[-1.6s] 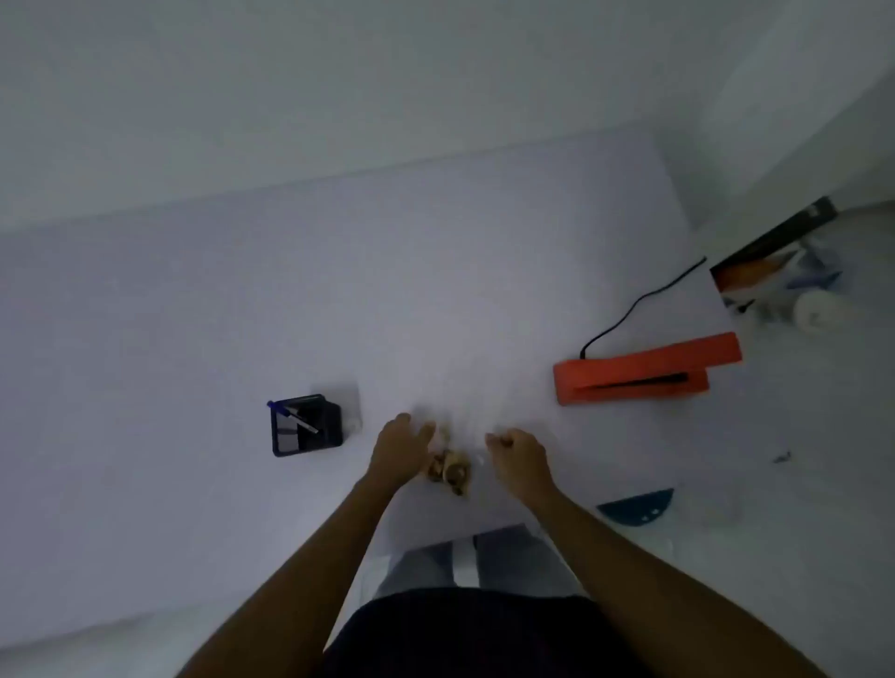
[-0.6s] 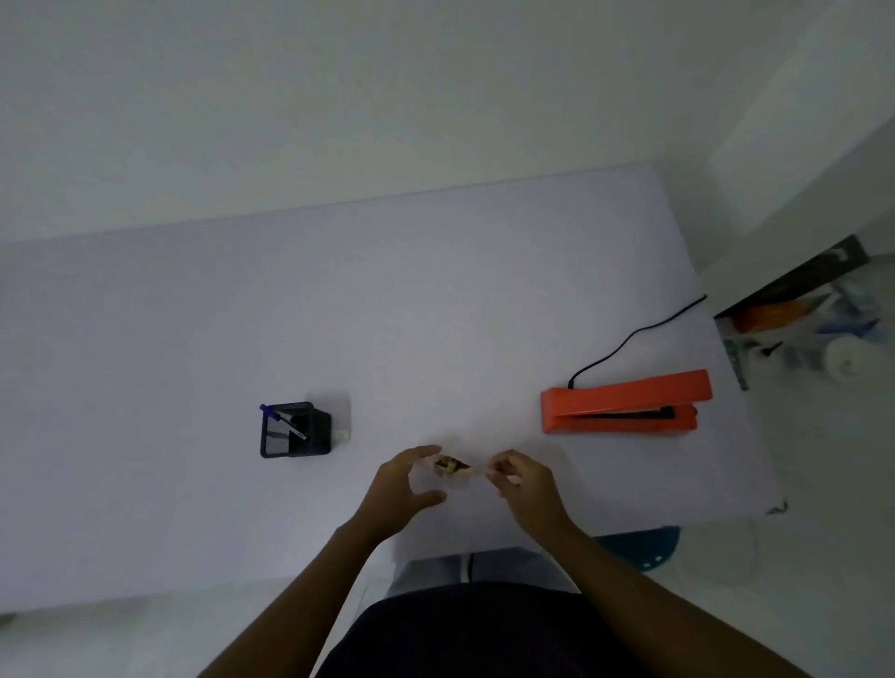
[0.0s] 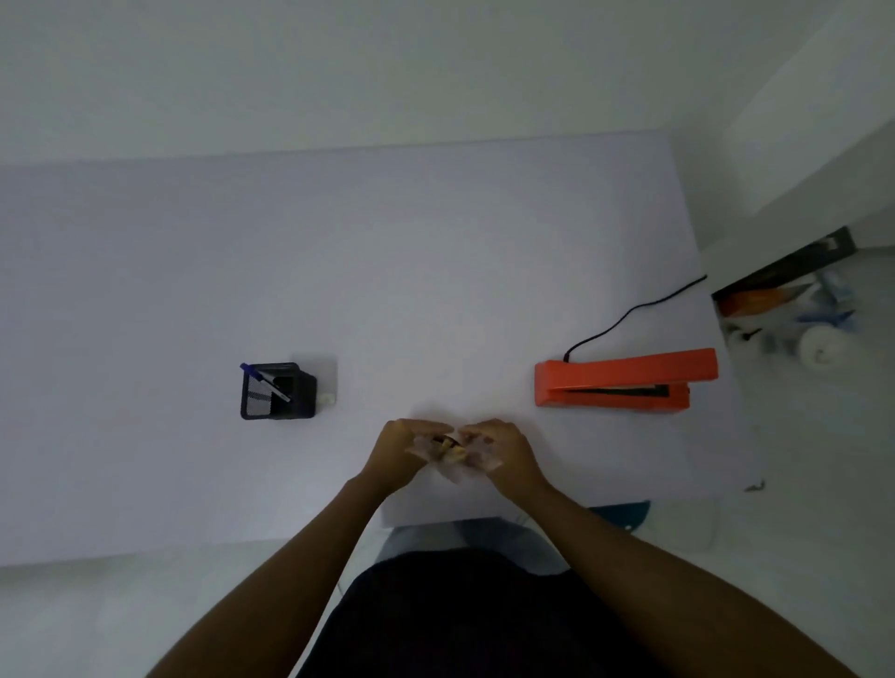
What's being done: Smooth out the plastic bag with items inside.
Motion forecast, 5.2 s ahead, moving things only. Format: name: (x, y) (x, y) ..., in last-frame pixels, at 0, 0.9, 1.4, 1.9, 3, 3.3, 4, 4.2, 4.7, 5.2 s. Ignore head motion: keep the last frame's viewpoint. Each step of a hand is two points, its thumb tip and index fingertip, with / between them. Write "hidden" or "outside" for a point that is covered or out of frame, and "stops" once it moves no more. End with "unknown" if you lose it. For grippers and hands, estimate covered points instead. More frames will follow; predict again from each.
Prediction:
clear plastic bag with brown items: (454, 449) (445, 383) (454, 393) (441, 404) (443, 409) (441, 410) (448, 406) (449, 402) (452, 389) (443, 392)
left hand: (443, 448)/(449, 438) (424, 410)/(432, 405) (426, 410)/(432, 410) (411, 420)/(418, 427) (416, 416)/(398, 437) (416, 418)/(394, 427) (458, 444)/(433, 436) (472, 459)/(447, 427) (484, 474)/(458, 420) (486, 473)/(460, 420)
right hand: (465, 456)/(463, 440) (457, 415)/(451, 406) (469, 417)/(466, 413) (460, 426)/(461, 430) (456, 428)/(472, 442) (457, 429)/(476, 450) (462, 428)/(476, 448) (496, 406)/(487, 435) (460, 380)/(443, 404) (478, 293)/(461, 311)

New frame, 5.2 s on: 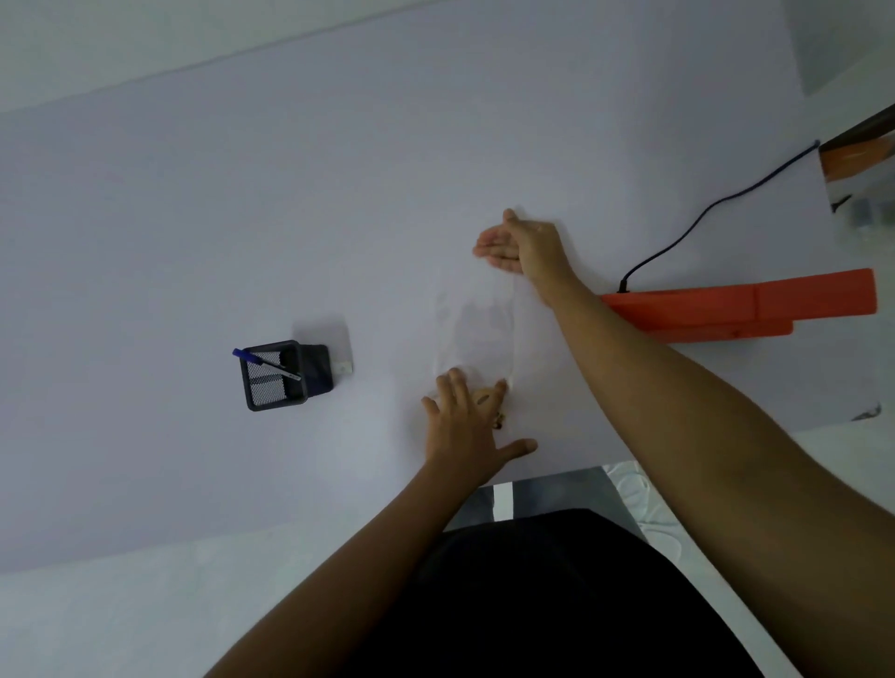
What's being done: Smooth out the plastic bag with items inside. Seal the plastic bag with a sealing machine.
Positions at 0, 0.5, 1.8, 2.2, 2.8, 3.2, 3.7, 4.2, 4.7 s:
clear plastic bag with brown items: (473, 348) (472, 348) (474, 343) (473, 351) (470, 355) (466, 363) (500, 354) (686, 387) (751, 390)
left hand: (535, 439)/(497, 376) (540, 440)/(499, 376) (541, 442)/(501, 378) (542, 440)/(499, 383) (537, 437)/(495, 380) (471, 380)/(429, 360) (478, 341)/(492, 364) (648, 388)/(658, 413) (723, 391)/(725, 410)
right hand: (503, 216)/(483, 243) (465, 324)/(443, 357) (483, 322)/(461, 351) (498, 211)/(474, 238) (479, 327)/(510, 289) (477, 324)/(495, 305) (522, 358)/(535, 321) (694, 399)/(689, 387) (770, 411)/(760, 400)

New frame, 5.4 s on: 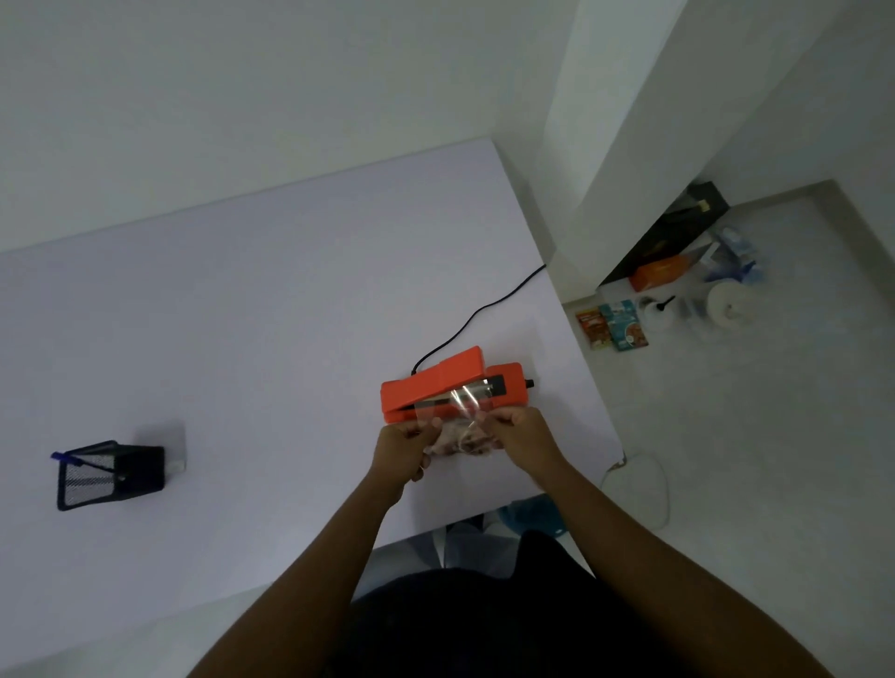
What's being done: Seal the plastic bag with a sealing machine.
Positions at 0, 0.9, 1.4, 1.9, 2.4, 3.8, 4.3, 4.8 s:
left hand: (438, 419)/(437, 439) (432, 411)/(432, 417) stops
right hand: (479, 416)/(478, 423) (477, 407)/(473, 416) (476, 409)/(474, 419) (481, 404)/(476, 421) (480, 406)/(475, 420) (485, 403)/(481, 416) (503, 364)/(525, 351) (472, 347)/(505, 317)

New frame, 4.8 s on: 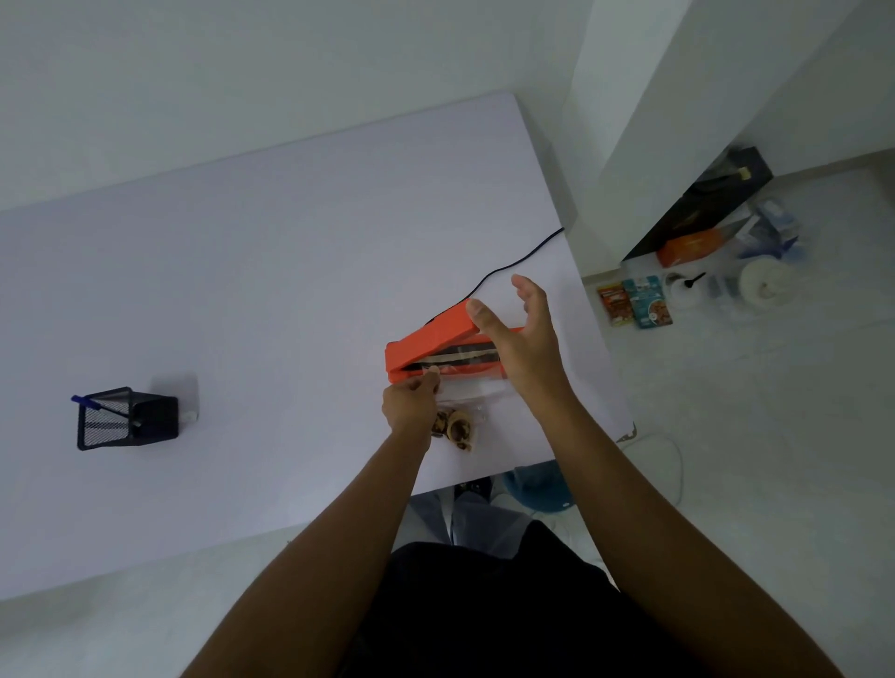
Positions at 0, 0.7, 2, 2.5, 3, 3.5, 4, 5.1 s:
left hand: (433, 371)/(434, 379) (434, 368)/(439, 382) (431, 375)/(439, 386) (430, 376)/(438, 388) (432, 377)/(438, 390) (431, 376)/(436, 388) (432, 372)/(434, 387) (448, 359)/(448, 355)
right hand: (476, 303)/(514, 275) (521, 327)/(536, 319) (520, 337)/(556, 341) (521, 337)/(556, 342) (520, 336)/(555, 342) (521, 336)/(559, 340) (449, 319)/(447, 305) (509, 368)/(519, 322)

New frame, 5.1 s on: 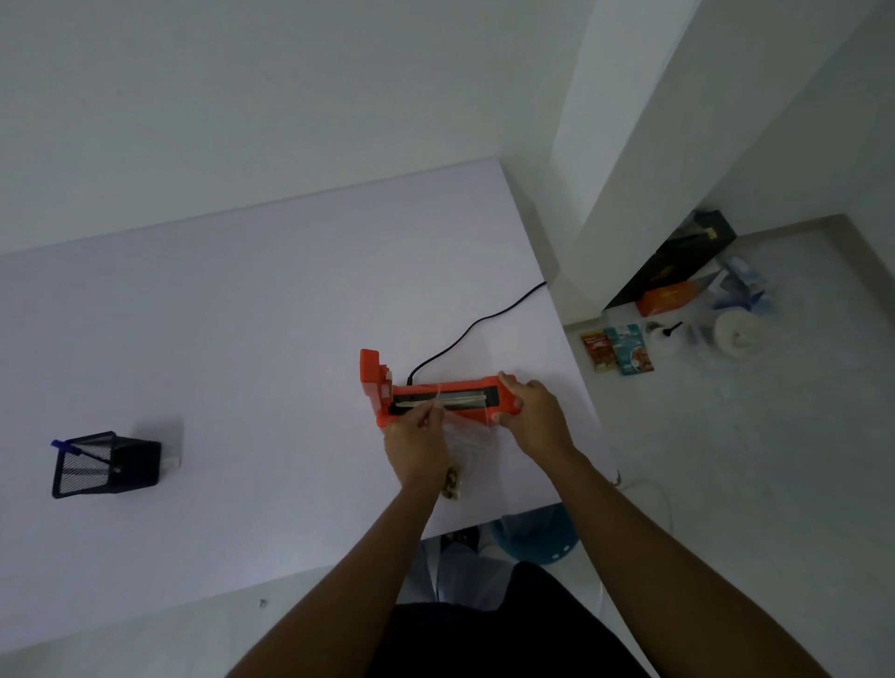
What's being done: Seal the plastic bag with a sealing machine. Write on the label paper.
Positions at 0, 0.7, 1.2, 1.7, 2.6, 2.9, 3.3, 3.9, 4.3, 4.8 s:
clear plastic bag with brown items: (466, 450) (423, 439) (285, 450) (247, 406) (218, 394) stops
blue pen: (84, 453) (84, 453) (84, 453) (84, 453) (84, 453) (70, 450) (64, 412) (124, 381) (112, 382) (216, 332)
blue pen cap: hidden hidden hidden hidden hidden hidden (52, 443) (79, 401) (63, 416) (12, 432)
left hand: (437, 406)/(437, 401) (377, 440)/(390, 434) (226, 450)/(240, 441) (218, 408)/(196, 405) (10, 432)/(19, 433) (59, 480)/(71, 479) (44, 455)/(55, 470) (36, 417)/(38, 437) (35, 424)/(55, 436) (2, 428)/(16, 456)
right hand: (496, 415)/(506, 370) (472, 464)/(461, 444) (324, 474)/(333, 440) (291, 418)/(296, 422) (72, 444)/(74, 444) (81, 466)/(80, 463) (83, 411)/(52, 405) (112, 349)/(89, 391) (95, 374)/(79, 397) (207, 337)/(195, 343)

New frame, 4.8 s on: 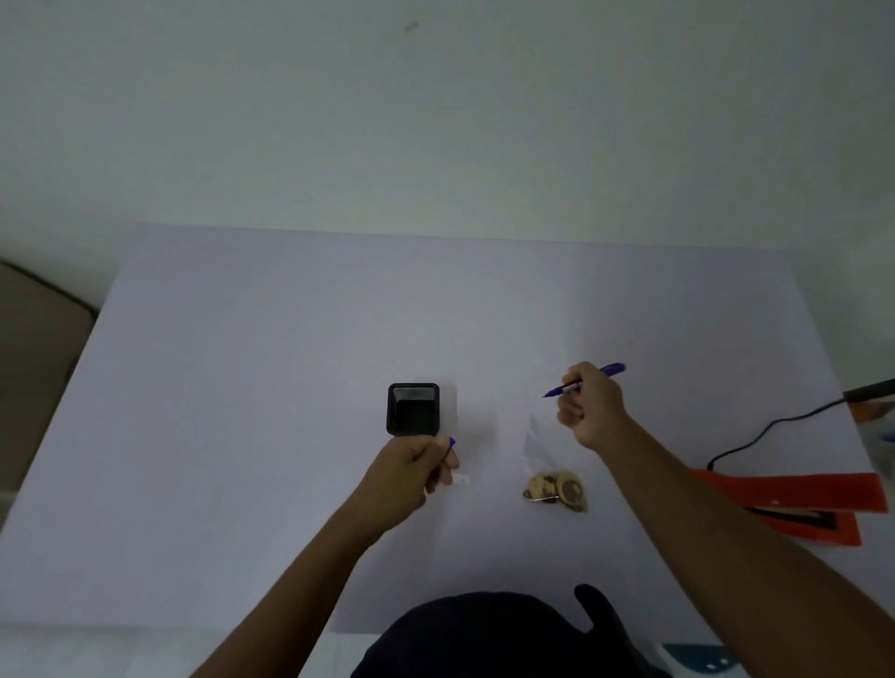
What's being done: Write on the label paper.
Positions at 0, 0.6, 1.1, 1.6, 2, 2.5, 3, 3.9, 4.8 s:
blue pen: (585, 380) (508, 446) (508, 449) (479, 468) (473, 483) (481, 486) stops
blue pen cap: (450, 445) (408, 476) hidden hidden hidden hidden hidden hidden hidden
left hand: (442, 438)/(453, 470) (407, 473)/(409, 476) (442, 490)/(441, 475) (440, 491)/(439, 492) (435, 516)/(442, 504) (435, 518)/(441, 509) (438, 497)/(442, 493) stops
right hand: (568, 381)/(572, 388) (490, 435)/(483, 456) (492, 430)/(478, 449) (461, 456)/(457, 461) (451, 467)/(442, 479) (459, 472)/(455, 491) (456, 473)/(453, 489) (458, 471)/(455, 489) (464, 474)/(467, 495)

